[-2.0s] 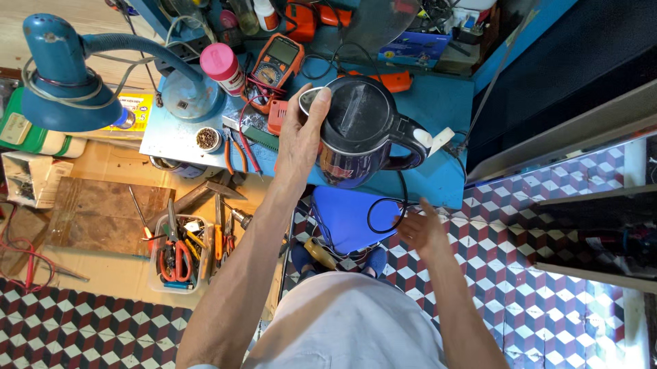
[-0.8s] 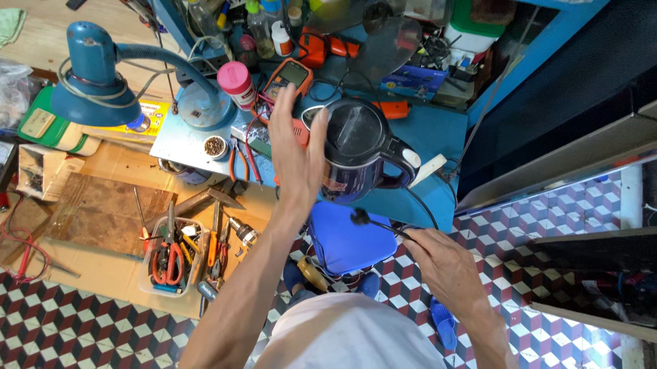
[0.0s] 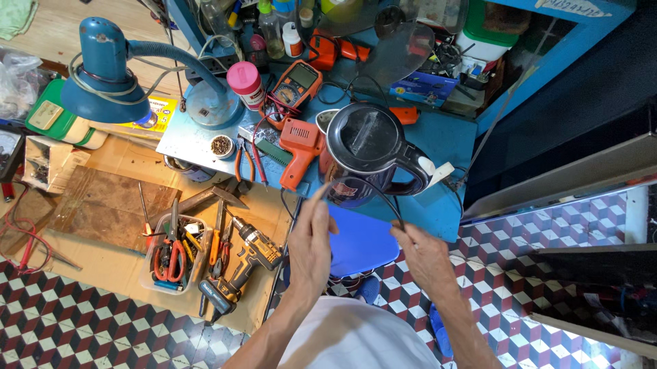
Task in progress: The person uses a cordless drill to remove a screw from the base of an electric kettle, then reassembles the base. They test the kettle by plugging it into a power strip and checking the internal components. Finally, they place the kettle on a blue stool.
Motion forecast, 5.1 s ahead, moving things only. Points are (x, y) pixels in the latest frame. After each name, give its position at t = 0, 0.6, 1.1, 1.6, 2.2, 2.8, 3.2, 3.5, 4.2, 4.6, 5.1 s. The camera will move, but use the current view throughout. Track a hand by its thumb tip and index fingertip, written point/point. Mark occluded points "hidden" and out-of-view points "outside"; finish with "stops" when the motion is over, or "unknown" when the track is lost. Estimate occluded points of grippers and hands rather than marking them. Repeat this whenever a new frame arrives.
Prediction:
black kettle power cord with plug: (388, 205) (385, 203) (397, 196) (392, 181) (368, 200) (388, 182) (370, 227) stops
white power strip: (439, 174) (439, 174) (439, 174) hidden hidden (434, 176) (421, 198) stops
left hand: (321, 209)/(325, 190) (380, 248)/(379, 225) (400, 219)/(391, 221) (395, 183)/(391, 201) (372, 218)/(357, 199) (390, 187)/(386, 175) (377, 229)/(356, 189) (353, 243)/(348, 221) outside outside outside
right hand: (398, 232)/(397, 226) (391, 217)/(392, 232) (399, 206)/(401, 208) (420, 175)/(412, 146) (419, 155)/(416, 156) (394, 186)/(430, 157) (401, 206)/(420, 184) (419, 251)/(429, 237) outside outside outside

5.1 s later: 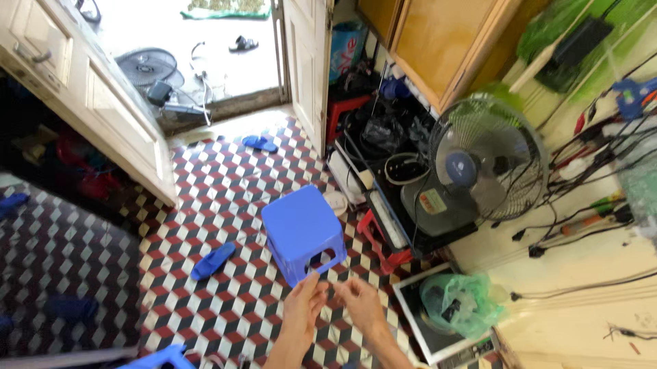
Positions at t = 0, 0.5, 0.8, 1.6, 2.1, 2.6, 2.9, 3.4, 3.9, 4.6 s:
dark purple electric kettle: outside outside outside outside outside outside outside outside outside (190, 345)
left hand: (313, 276)/(317, 278) (322, 263)/(325, 261) (286, 288)/(296, 285) outside outside outside outside outside outside outside/(186, 357)
right hand: (338, 284)/(338, 295) (348, 251)/(342, 276) (316, 283)/(314, 300) outside outside outside outside outside outside outside

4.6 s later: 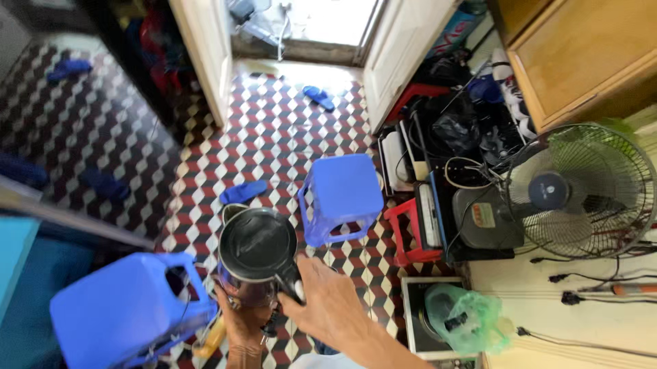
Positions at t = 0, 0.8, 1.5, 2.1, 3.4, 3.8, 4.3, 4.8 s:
dark purple electric kettle: (257, 256) (327, 185) (352, 195) (432, 163) (482, 199) (482, 199) hidden hidden
black kettle power cord with plug: (271, 322) (386, 188) (421, 173) hidden hidden hidden hidden hidden
black plastic bag with contents: (455, 131) (455, 131) (455, 131) (457, 166) (481, 285) outside outside outside
left hand: (215, 283)/(249, 266) (316, 173)/(330, 172) (352, 152)/(370, 160) (409, 115)/(429, 136) (473, 254)/(478, 284) outside outside outside
right hand: (283, 300)/(298, 264) (392, 161)/(385, 158) (455, 132)/(471, 125) (472, 135)/(467, 143) (460, 231)/(472, 241) outside outside outside

